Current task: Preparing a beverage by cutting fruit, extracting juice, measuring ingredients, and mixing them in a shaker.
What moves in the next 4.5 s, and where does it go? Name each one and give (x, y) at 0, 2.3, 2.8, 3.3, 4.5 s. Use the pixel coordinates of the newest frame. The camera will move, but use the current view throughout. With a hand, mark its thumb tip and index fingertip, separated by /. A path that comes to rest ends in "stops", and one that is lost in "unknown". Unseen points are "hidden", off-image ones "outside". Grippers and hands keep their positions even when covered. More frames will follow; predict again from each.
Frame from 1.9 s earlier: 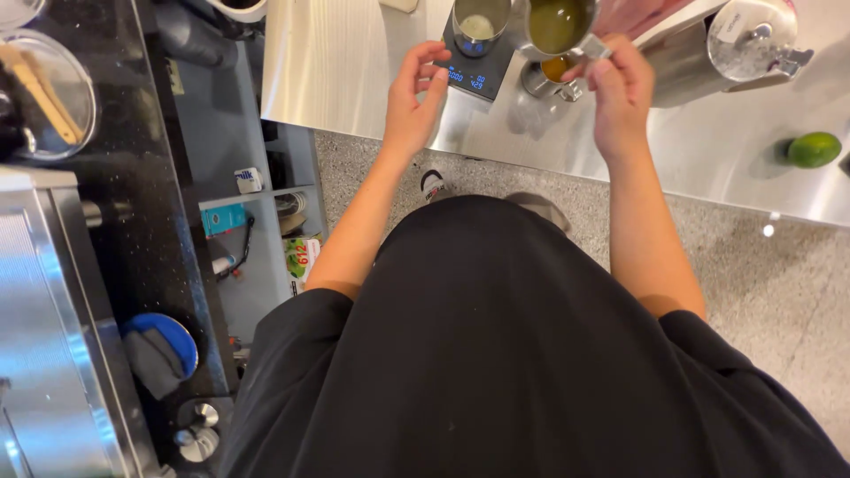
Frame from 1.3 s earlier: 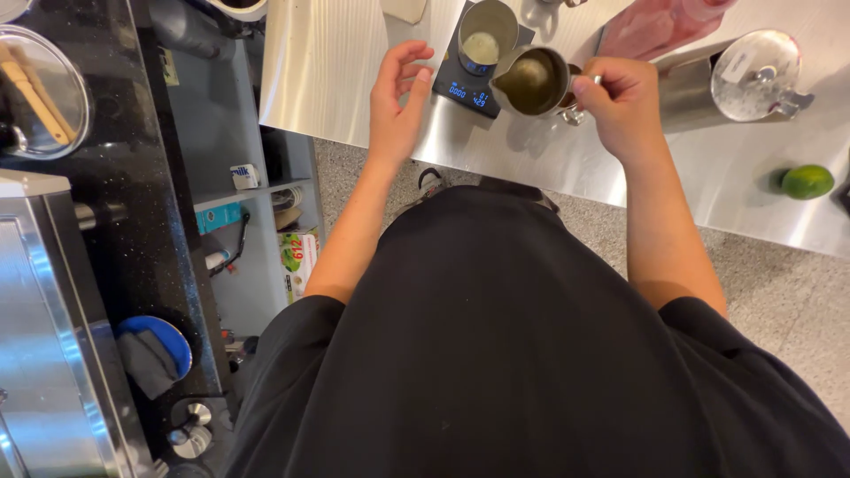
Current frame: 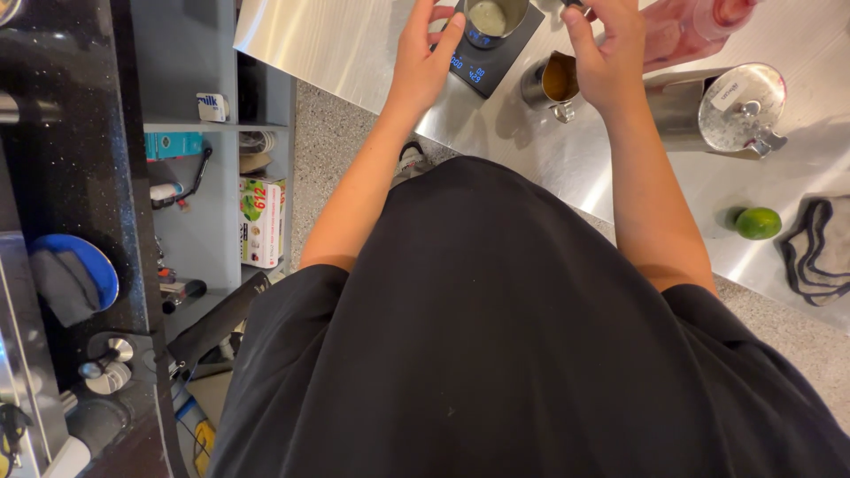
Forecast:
small steel pitcher: (552, 81) (552, 81) (552, 81) (552, 81) (565, 36)
left hand: (460, 19)/outside (480, 107)/(479, 79) (484, 136)/(495, 87) (485, 124)/(488, 97) (443, 10)/(444, 16)
right hand: (571, 17)/(571, 8) (666, 34)/(659, 47) (642, 61)/(637, 70) (616, 51)/(606, 65) (605, 56)/(596, 76)

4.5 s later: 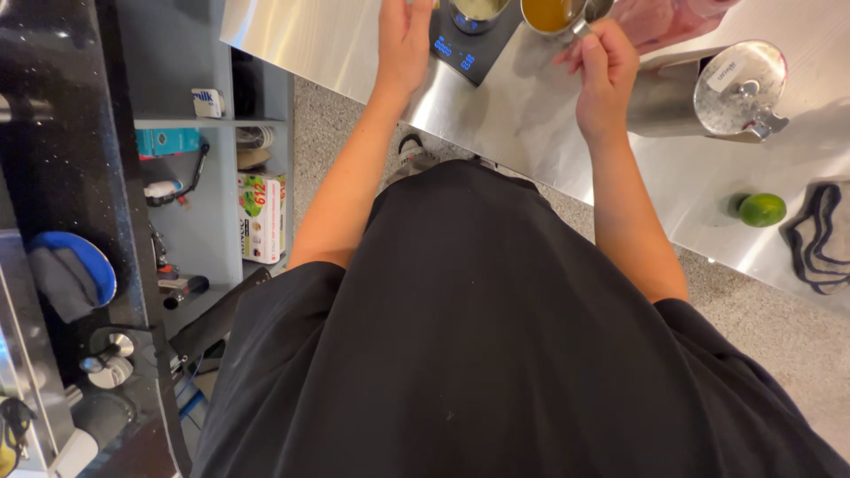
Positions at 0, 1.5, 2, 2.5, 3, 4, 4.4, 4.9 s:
small steel pitcher: (551, 15) (535, 19) (534, 21) (538, 68) (542, 104) (539, 111) hidden hidden
green citrus fruit: (761, 210) (761, 210) (761, 210) (761, 210) (761, 210) (750, 242) (770, 335) outside
right hand: (591, 35)/(584, 56) (546, 11)/(544, 10) (545, 12)/(543, 13) unknown

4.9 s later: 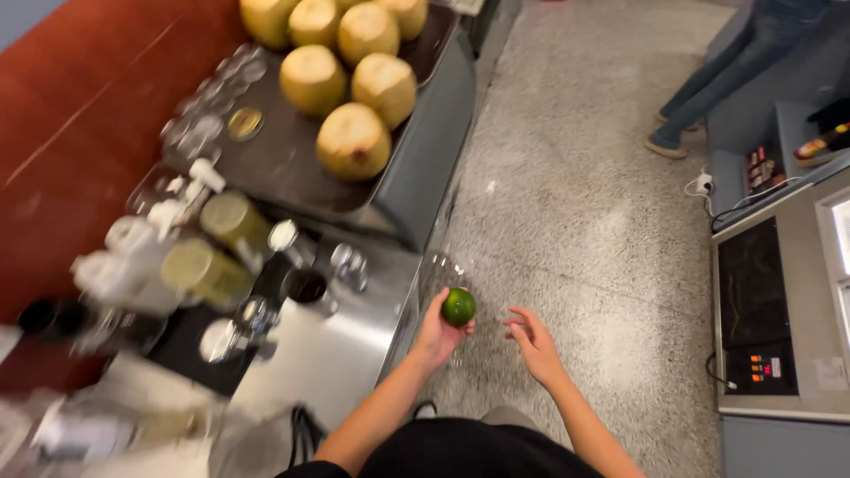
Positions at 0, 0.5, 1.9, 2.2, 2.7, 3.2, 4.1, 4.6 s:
green citrus fruit: (458, 307) (539, 153) outside outside outside stops
left hand: (442, 291)/(464, 296) (519, 162)/(531, 163) outside outside outside outside stops
right hand: (514, 328)/(511, 311) (618, 189)/(614, 180) outside outside outside outside outside outside

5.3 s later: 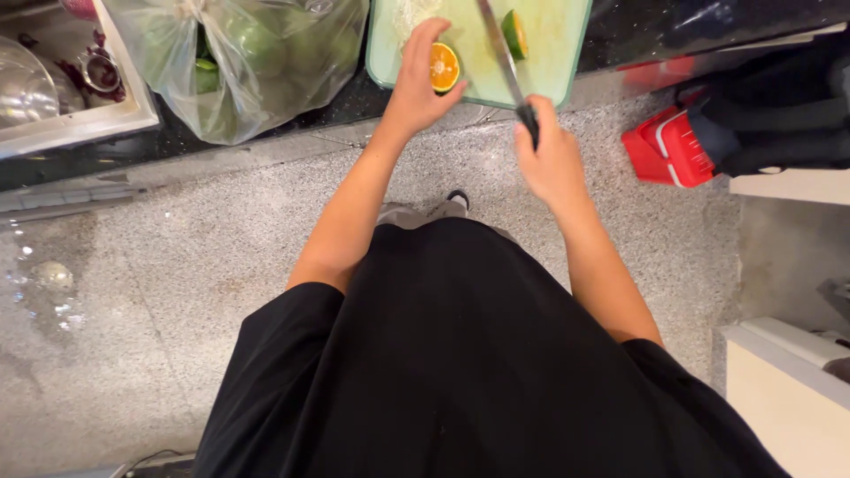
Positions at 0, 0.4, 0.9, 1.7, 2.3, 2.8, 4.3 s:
green citrus fruit: (441, 68) (432, 59) outside outside outside outside outside
green citrus half with orange flesh: (514, 35) (514, 35) (474, 14) outside hidden hidden outside
black-handled kitchen knife: (507, 66) (529, 14) outside stops
left hand: (464, 83)/(446, 24) (455, 70)/(431, 17) outside outside outside outside outside
right hand: (519, 128)/(528, 100) (548, 63)/(552, 24) (475, 52)/outside outside outside outside outside

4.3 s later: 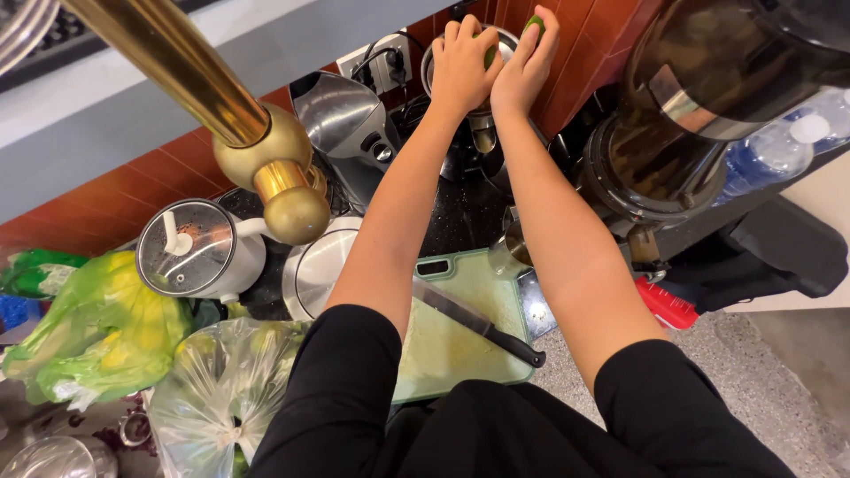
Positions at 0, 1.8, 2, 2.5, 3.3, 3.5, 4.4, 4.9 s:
green citrus fruit: (487, 56) (443, 126) (444, 218) hidden hidden hidden hidden hidden
green citrus half with orange flesh: (535, 27) (520, 100) (458, 191) (374, 318) hidden hidden hidden hidden
left hand: (502, 55)/(495, 44) (404, 109)/(438, 103) (403, 201)/(433, 195) (351, 295)/(366, 283) (275, 382)/(286, 358) (269, 456)/(292, 413) outside outside
right hand: (536, 26)/(538, 7) (552, 93)/(524, 76) (487, 177)/(466, 165) (372, 352)/(355, 309) (377, 327)/(350, 315) (369, 355)/(346, 342) outside outside

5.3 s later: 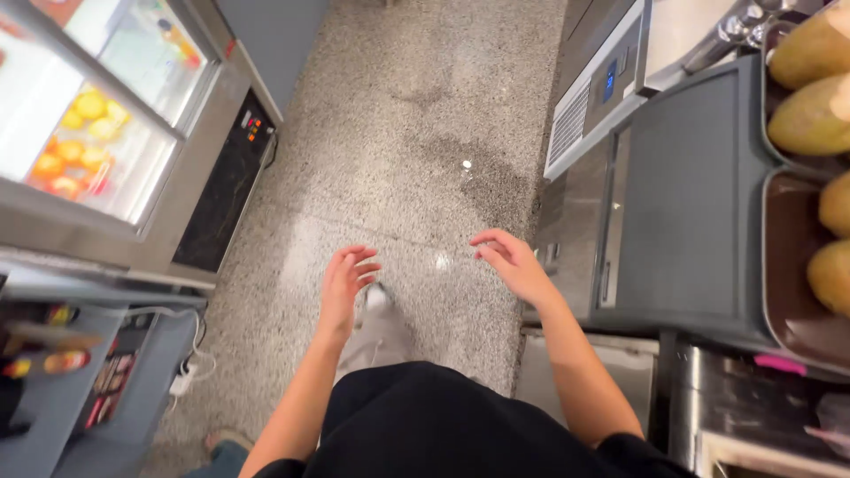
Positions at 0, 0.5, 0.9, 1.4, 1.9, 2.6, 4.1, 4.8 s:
small steel pitcher: hidden hidden hidden hidden outside outside outside (518, 161)
left hand: (349, 259)/(362, 251) (418, 13)/(428, 20) outside outside outside outside outside (607, 170)/(594, 173)
right hand: (484, 253)/(477, 246) (484, 93)/(478, 92) outside outside outside outside outside (502, 132)/(507, 134)

